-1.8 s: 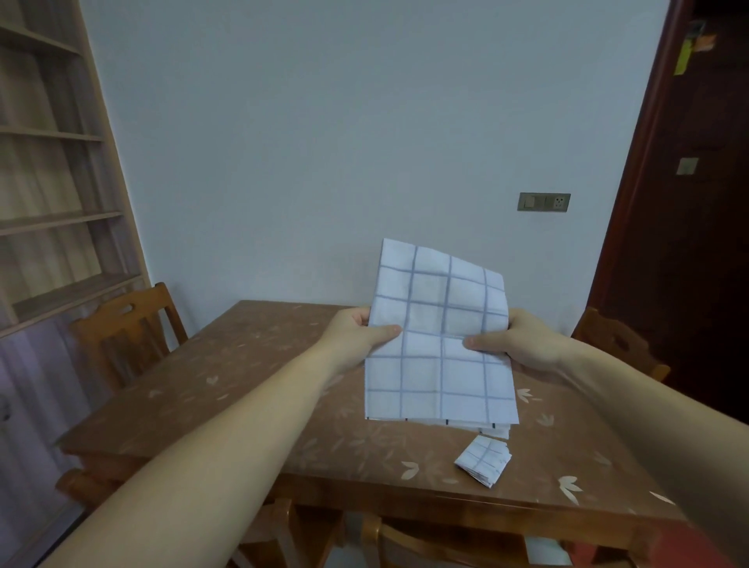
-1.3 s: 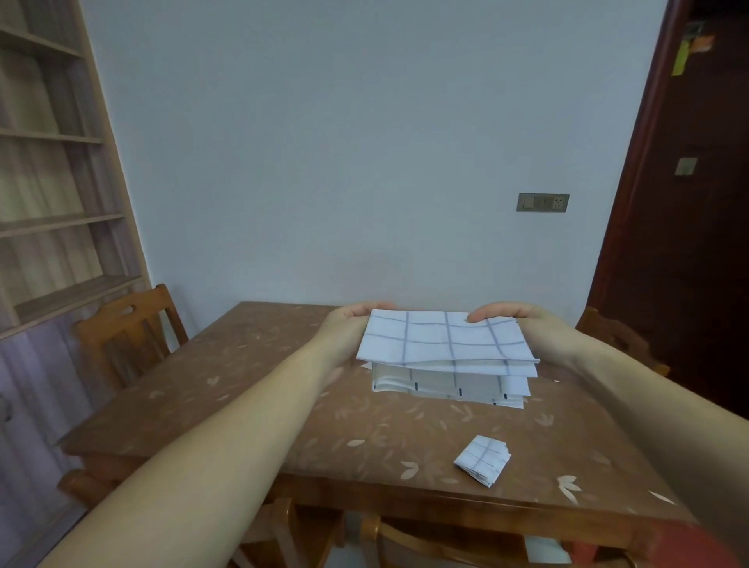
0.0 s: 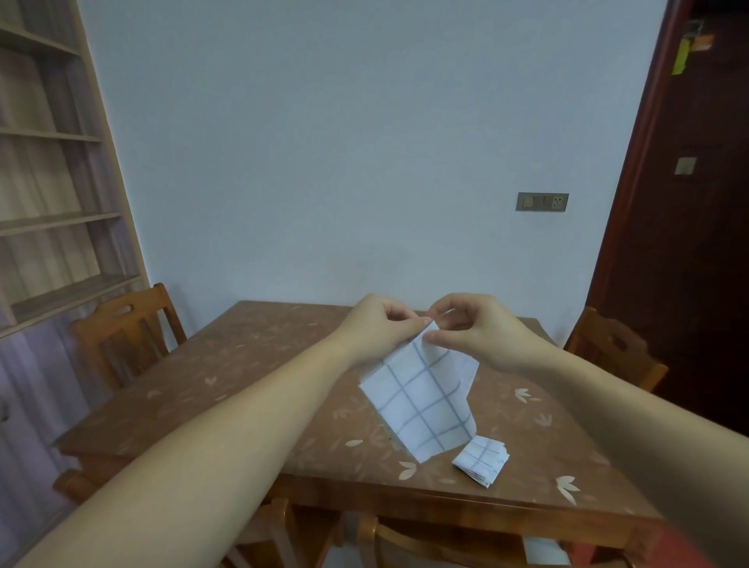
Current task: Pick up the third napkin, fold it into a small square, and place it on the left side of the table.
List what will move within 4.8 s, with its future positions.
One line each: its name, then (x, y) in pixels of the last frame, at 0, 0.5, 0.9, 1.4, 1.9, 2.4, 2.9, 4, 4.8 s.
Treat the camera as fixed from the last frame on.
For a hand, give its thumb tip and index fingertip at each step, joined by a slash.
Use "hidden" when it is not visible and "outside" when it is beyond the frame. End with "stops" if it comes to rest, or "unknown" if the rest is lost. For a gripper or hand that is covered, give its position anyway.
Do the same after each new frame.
white checked napkin: (421, 392) (440, 380) (430, 374) (434, 381) (432, 379) (410, 352) (440, 311) (450, 341) (443, 327)
left hand: (428, 318)/(425, 336) (418, 334)/(414, 333) (412, 319)/(412, 322) (422, 334)/(418, 330) (445, 308)/(436, 319) (433, 284)/(425, 295) (412, 310)/(414, 322) (409, 329)/(422, 321) (418, 327)/(424, 326)
right hand: (424, 334)/(428, 326) (459, 307)/(455, 316) (455, 316)/(454, 320) (458, 312)/(450, 321) (441, 323)/(443, 341) (448, 386)/(454, 391) (459, 320)/(462, 332) (485, 333)/(481, 327) (499, 318)/(474, 313)

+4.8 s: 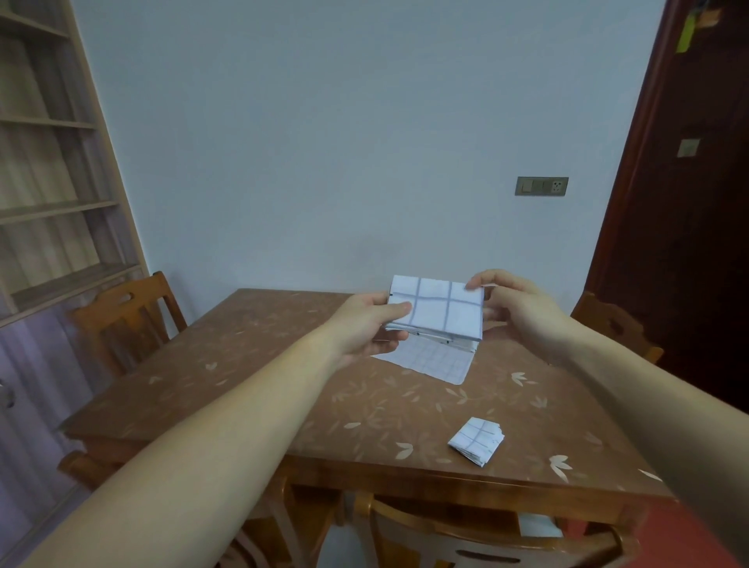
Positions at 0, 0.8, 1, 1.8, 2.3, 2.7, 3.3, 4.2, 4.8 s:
white checked napkin: (435, 308) (428, 286) (441, 313) (436, 307) (429, 327) (430, 322) (420, 304) (407, 307) (333, 332)
left hand: (410, 308)/(416, 308) (428, 307)/(428, 310) (423, 326)/(423, 327) (421, 299)/(424, 308) (415, 279)/(412, 304) (412, 275)/(405, 301) (397, 263)/(390, 293) (399, 336)/(394, 342) (331, 326)/(337, 325)
right hand: (490, 299)/(466, 293) (445, 302)/(436, 309) (453, 295)/(454, 310) (460, 274)/(469, 306) (443, 287)/(441, 315) (445, 282)/(452, 311) (423, 327)/(422, 344) (421, 307)/(412, 316) (339, 324)/(341, 322)

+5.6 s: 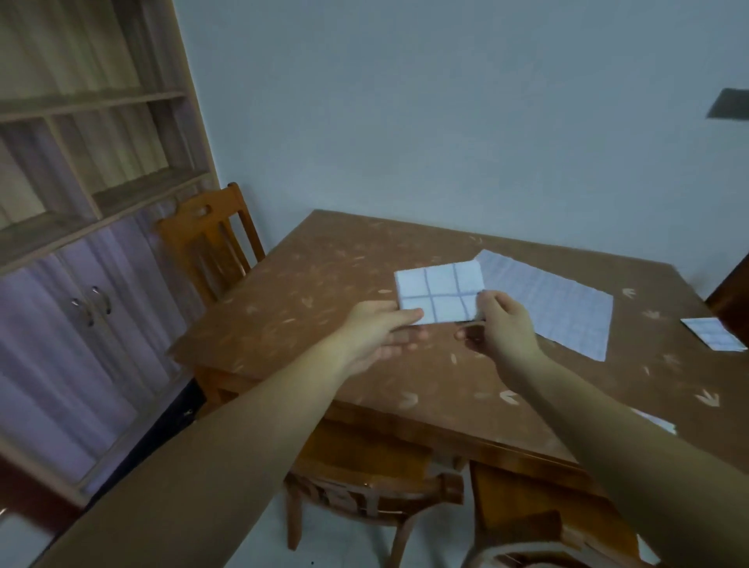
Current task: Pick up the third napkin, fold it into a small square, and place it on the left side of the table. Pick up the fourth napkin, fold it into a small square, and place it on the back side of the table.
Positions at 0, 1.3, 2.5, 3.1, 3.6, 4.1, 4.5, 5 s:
white checked napkin: (440, 293) (377, 346) (366, 375) stops
white checked napkin: (548, 302) (548, 302) (548, 302) (548, 302) (530, 297) (530, 306) (501, 322) (431, 319)
left hand: (423, 313)/(425, 309) (348, 352)/(348, 349) (462, 289)/(463, 282) (525, 316)/(518, 304) (515, 312)/(502, 297) (507, 318)/(503, 327) (491, 279)/(494, 286) (451, 225)/(441, 237)
right hand: (482, 294)/(466, 301) (400, 363)/(397, 358) (497, 322)/(498, 328) (569, 334)/(566, 336) (551, 325)/(571, 321) (546, 339)/(541, 347) (532, 311)/(535, 301) (483, 265)/(487, 277)

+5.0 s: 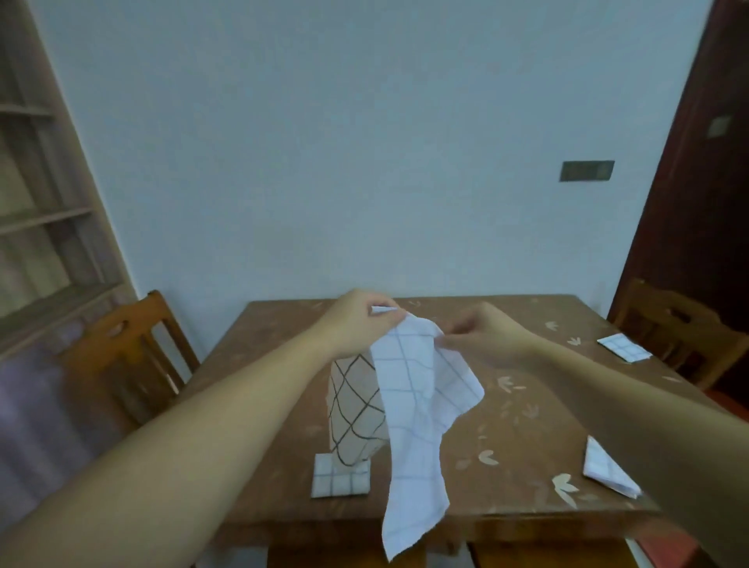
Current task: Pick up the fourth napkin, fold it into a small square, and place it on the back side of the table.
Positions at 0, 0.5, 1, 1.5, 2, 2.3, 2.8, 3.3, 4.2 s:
white checked napkin: (404, 404) (474, 430) (601, 531) outside outside outside (550, 492) (531, 471) (527, 502)
left hand: (404, 311)/(397, 324) (442, 312)/(438, 313) (606, 338)/(605, 376) (747, 382)/(729, 430) (626, 436)/(560, 446) (457, 453)/(430, 445) (475, 412)/(435, 383) (409, 362)/(387, 345) (436, 436)/(358, 333)
right hand: (440, 341)/(447, 352) (524, 339)/(526, 352) (680, 410)/(686, 431) outside (691, 379)/(682, 429) (693, 332)/(655, 363) outside/(720, 289) (671, 443)/(628, 439) (695, 449)/(677, 381)

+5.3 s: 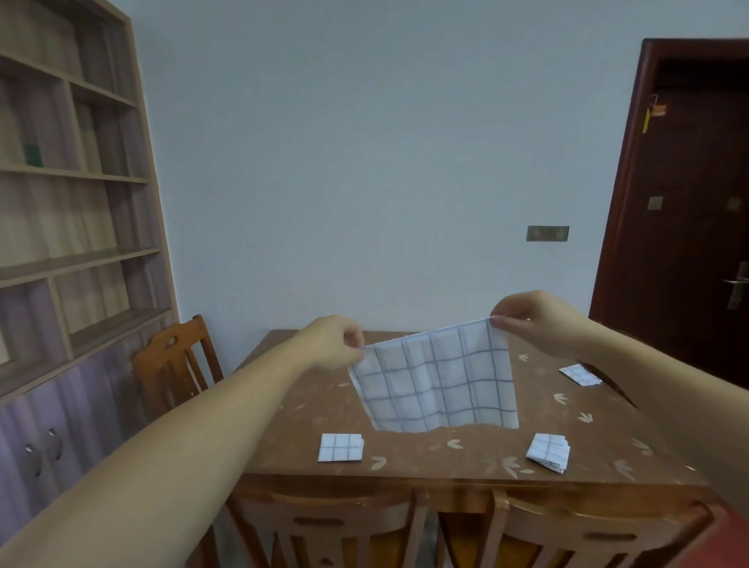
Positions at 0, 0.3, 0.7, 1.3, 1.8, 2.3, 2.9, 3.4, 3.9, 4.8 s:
white checked napkin: (438, 377) (435, 399) (454, 390) (458, 349) (458, 342) (475, 329) (474, 343) (436, 387) (440, 394) (452, 366)
left hand: (359, 352)/(361, 351) (437, 363)/(434, 360) (445, 316)/(444, 331) (416, 293)/(424, 301) (417, 300)/(421, 299) (412, 330)/(419, 316) (413, 313)/(426, 317) (452, 328)/(451, 336) (452, 322)/(441, 334) (434, 305)/(435, 307)
right hand: (492, 318)/(491, 326) (455, 314)/(456, 327) (470, 314)/(483, 330) (507, 271)/(505, 278) (485, 335)/(476, 331) (504, 326)/(494, 319) (522, 318)/(509, 322) (443, 336)/(442, 330) (446, 319)/(448, 325) (476, 304)/(474, 307)

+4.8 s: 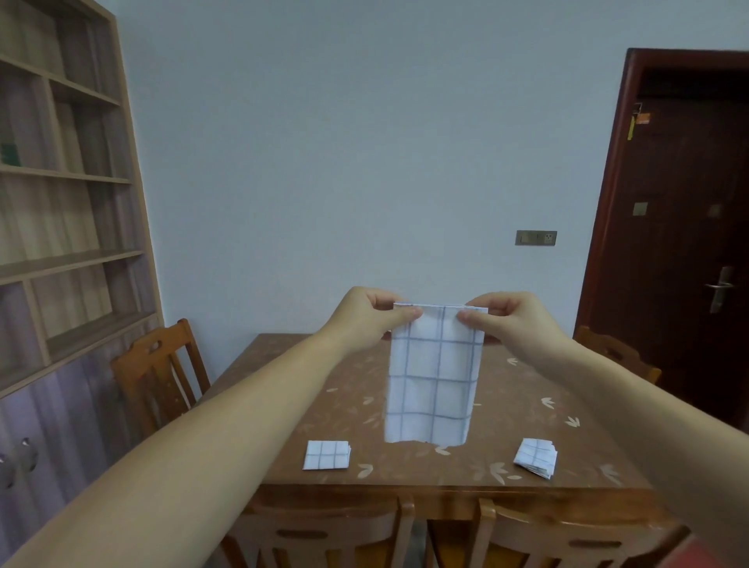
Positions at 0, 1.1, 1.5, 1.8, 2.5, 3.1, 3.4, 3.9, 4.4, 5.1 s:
white checked napkin: (435, 375) (452, 397) (420, 372) (418, 383) (449, 337) (419, 391) (315, 401) (67, 476) (55, 426) (121, 341)
left hand: (417, 313)/(418, 314) (448, 311)/(435, 326) (428, 281)/(418, 294) (433, 293)/(423, 308) (423, 302)/(406, 326) (398, 389)/(402, 386) (292, 400)/(296, 400) (33, 497)/(47, 497) (26, 440)/(35, 440) (104, 345)/(110, 346)
right hand: (460, 312)/(457, 315) (452, 334)/(474, 359) (454, 379)/(462, 395) (454, 410)/(453, 413) (466, 325)/(463, 331) (425, 418)/(425, 420) (325, 427)/(320, 435) (89, 476)/(74, 505) (59, 432)/(55, 453) (113, 355)/(118, 357)

